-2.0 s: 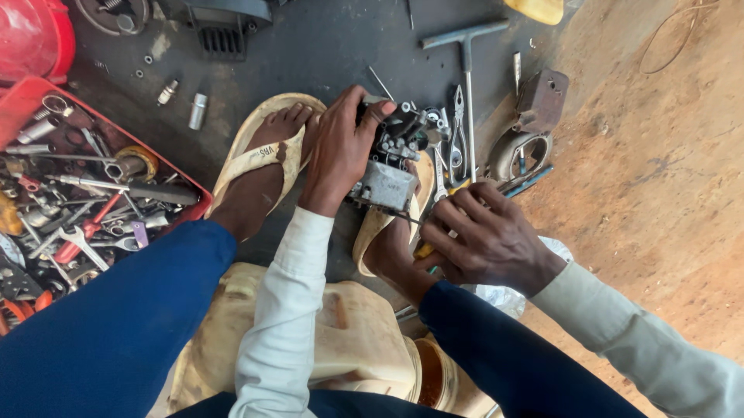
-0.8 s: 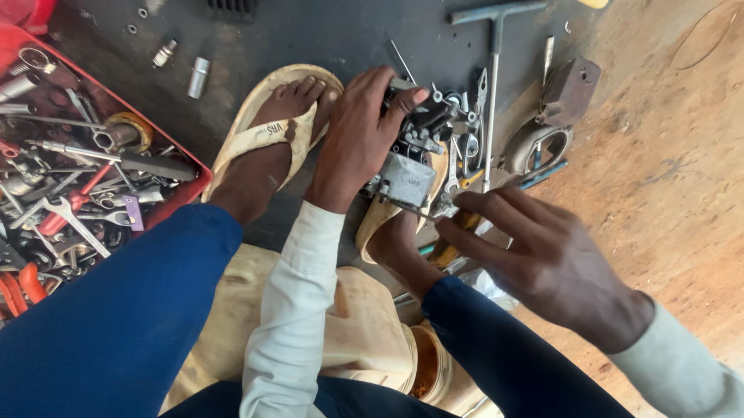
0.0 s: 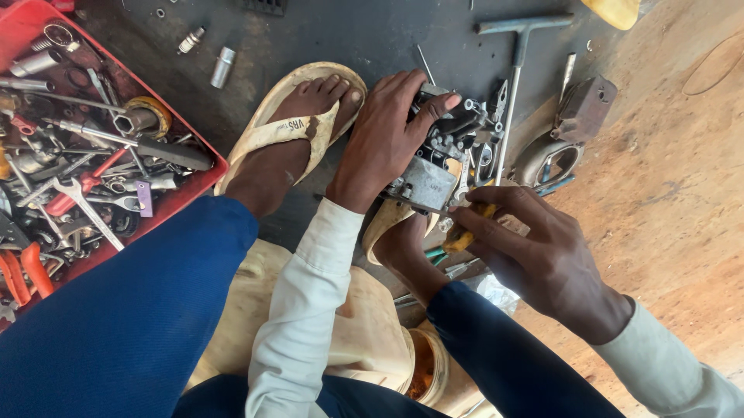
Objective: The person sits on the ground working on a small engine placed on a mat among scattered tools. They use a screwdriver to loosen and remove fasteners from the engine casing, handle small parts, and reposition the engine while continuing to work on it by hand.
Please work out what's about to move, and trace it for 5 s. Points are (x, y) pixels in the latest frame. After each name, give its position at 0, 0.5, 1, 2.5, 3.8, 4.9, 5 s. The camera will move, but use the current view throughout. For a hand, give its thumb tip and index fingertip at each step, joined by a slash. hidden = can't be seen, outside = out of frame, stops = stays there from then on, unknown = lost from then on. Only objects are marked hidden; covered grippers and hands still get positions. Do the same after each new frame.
small metal engine block: (434, 152) (433, 151) (435, 149) (418, 134) (409, 130) (418, 129) (409, 128)
yellow T-handle screwdriver: (467, 226) (467, 231) (426, 235) (442, 221) (412, 201) (440, 215) (422, 201)
left hand: (456, 100)/(427, 82) (454, 99)/(427, 81) (454, 97)/(430, 83) (423, 88)/(397, 88) (424, 83)/(396, 81) stops
right hand: (477, 243)/(459, 214) (482, 246)/(449, 221) (440, 250)/(418, 219) (426, 252)/(409, 202) (411, 209)/(416, 176) (418, 252)/(410, 196) (410, 221)/(417, 180)

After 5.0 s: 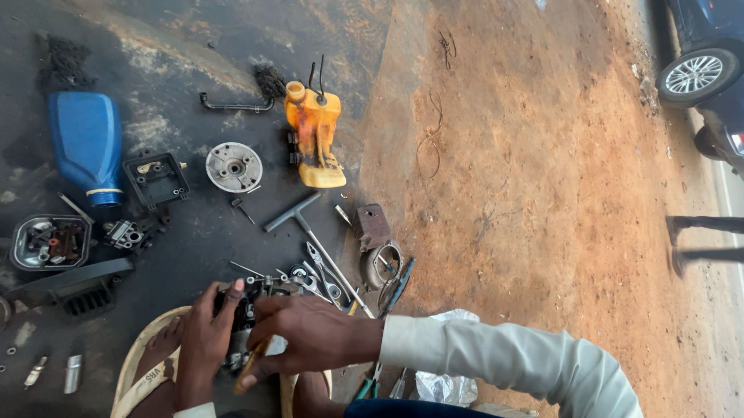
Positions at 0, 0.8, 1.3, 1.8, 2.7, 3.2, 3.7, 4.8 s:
right hand: (251, 382)/(241, 351) (260, 398)/(233, 365) (255, 386)/(234, 357) (255, 375)/(243, 349) (262, 395)/(234, 378) (264, 392)/(242, 362) (263, 381)/(242, 365) (261, 377)/(253, 352)

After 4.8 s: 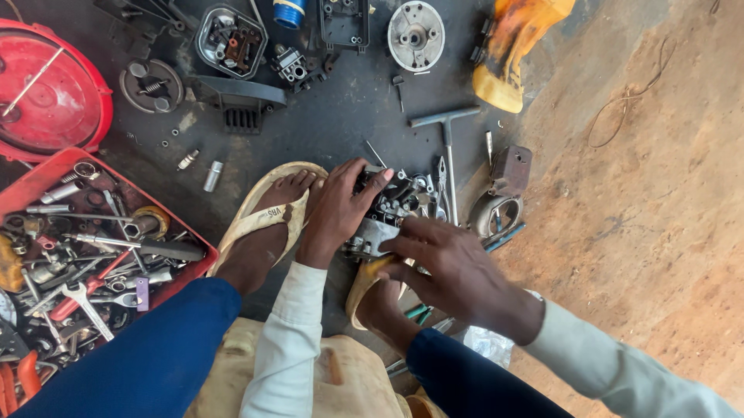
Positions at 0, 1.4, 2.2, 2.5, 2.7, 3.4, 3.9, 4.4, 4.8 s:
yellow T-handle screwdriver: (381, 266) (387, 259) (378, 255) (376, 275) (375, 278) (374, 279) (386, 251) (392, 248) (386, 267)
left hand: (390, 173)/(369, 178) (386, 171)/(364, 178) (391, 172)/(367, 176) (392, 177)/(372, 174) (392, 178)/(372, 176) (400, 190)/(379, 183) (402, 180)/(380, 172) (406, 178)/(381, 172) (396, 193)/(376, 180)
right hand: (382, 276)/(381, 248) (398, 288)/(363, 235) (395, 285)/(355, 257) (403, 296)/(359, 281) (408, 282)/(386, 272) (380, 283)/(391, 277) (391, 264)/(395, 265) (386, 262)/(392, 265) (402, 279)/(406, 280)

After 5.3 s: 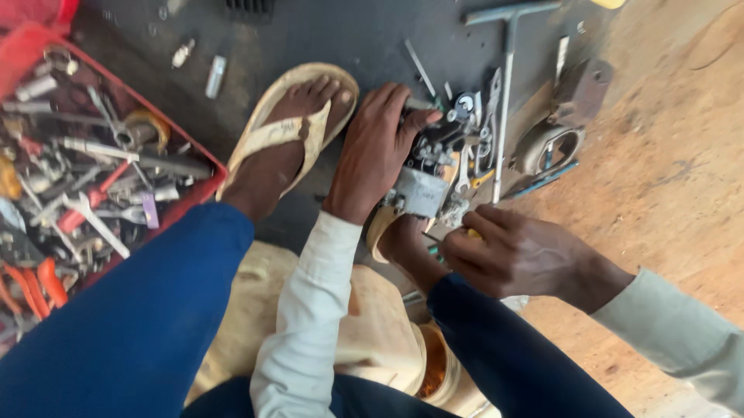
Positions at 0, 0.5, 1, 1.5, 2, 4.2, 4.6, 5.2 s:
small metal engine block: (425, 159) (424, 159) (424, 158) (424, 159) (426, 159) hidden (363, 135) (395, 156)
yellow T-handle screwdriver: (470, 236) (487, 228) (474, 230) (469, 233) (464, 237) (523, 136) (503, 134) (523, 133)
right hand: (466, 254)/(463, 244) (469, 243)/(458, 230) (461, 235)/(467, 229) (460, 231)/(454, 225) (452, 231)/(443, 225) (509, 130)/(524, 101) (490, 135)/(507, 106) (462, 127)/(432, 143)

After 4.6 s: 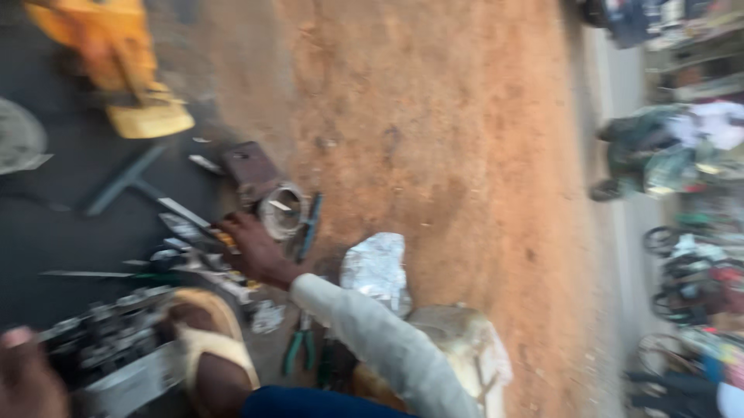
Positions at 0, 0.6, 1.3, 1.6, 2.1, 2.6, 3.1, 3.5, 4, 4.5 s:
small metal engine block: (107, 354) (133, 350) (93, 300) (117, 302) (136, 307) (148, 336) (134, 347) (104, 352) stops
yellow T-handle screwdriver: (226, 242) (243, 226) stops
left hand: (29, 313)/(32, 335) (49, 320)/(83, 339) (60, 334)/(83, 365) (102, 339)/(108, 364) (132, 377)/(122, 379) (152, 395)/(139, 389) outside (15, 305)/(40, 292) outside/(37, 290) (13, 270)/(18, 263)
right hand: (217, 251)/(207, 223) (166, 280)/(162, 308) (160, 316)/(154, 321) (184, 323)/(176, 328) (197, 336)/(195, 333) (216, 356)/(206, 357) (198, 362)/(189, 342) (158, 284)/(158, 254) (97, 257)/(80, 247) (146, 285)/(142, 275)

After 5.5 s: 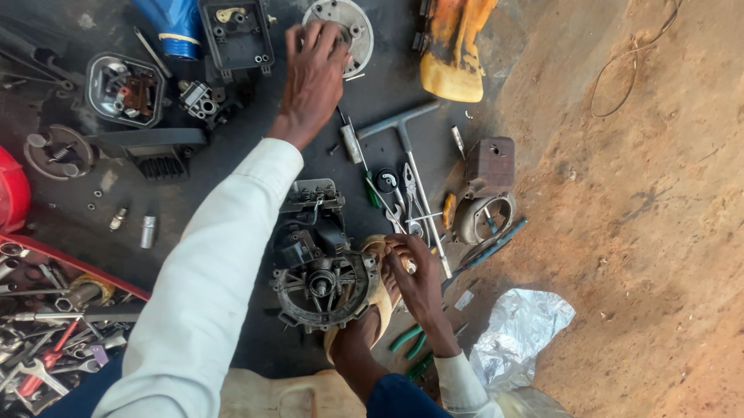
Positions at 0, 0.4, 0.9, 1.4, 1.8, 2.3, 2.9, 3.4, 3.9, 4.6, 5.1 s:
small metal engine block: (317, 258) (317, 258) (317, 258) (317, 258) (317, 258) (317, 258) (317, 258) (314, 248) (330, 246) (308, 255) (312, 256)
left hand: (356, 50)/(352, 40) (382, 71)/(383, 68) (271, 205)/(296, 198) (261, 324)/(298, 304) (278, 310)/(292, 307) (301, 306)/(294, 306) (298, 304)/(313, 296) (311, 296)/(312, 290) (316, 297)/(329, 290) stops
right hand: (391, 254)/(391, 238) (448, 244)/(446, 238) (425, 249)/(425, 241) (422, 279)/(421, 265) (407, 280)/(409, 262) (396, 286)/(401, 268) (383, 289)/(389, 269) (367, 281)/(385, 245) (378, 282)/(396, 249) (364, 292)/(374, 257) (365, 292)/(377, 256)

